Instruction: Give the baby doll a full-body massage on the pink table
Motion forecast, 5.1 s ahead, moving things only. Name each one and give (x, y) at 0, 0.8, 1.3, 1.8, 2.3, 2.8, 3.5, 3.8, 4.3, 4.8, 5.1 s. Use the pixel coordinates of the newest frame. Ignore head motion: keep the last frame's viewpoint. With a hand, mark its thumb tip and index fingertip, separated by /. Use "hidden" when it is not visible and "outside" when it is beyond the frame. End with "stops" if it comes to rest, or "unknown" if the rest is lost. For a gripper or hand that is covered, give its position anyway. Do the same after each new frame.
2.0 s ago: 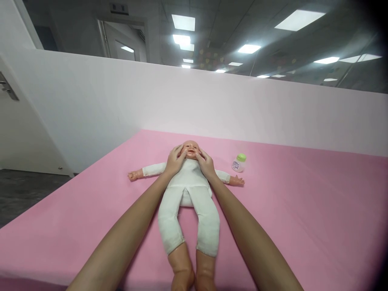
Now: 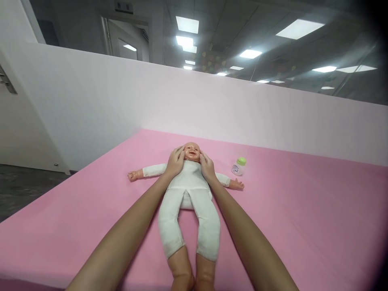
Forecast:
left hand: (185, 151)/(187, 146) (223, 150)/(233, 153) unknown
right hand: (200, 154)/(199, 149) (247, 152)/(240, 151) unknown

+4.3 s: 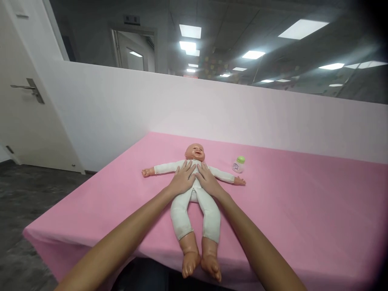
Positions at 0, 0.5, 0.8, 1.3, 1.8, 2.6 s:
baby doll with white cloth body: (195, 183) (194, 183) (195, 183) (195, 184) (199, 174) (199, 174)
right hand: (196, 173)/(196, 164) (196, 173)/(196, 164) (197, 173)/(197, 166) (198, 174)/(197, 166) (346, 251)/(351, 231) outside

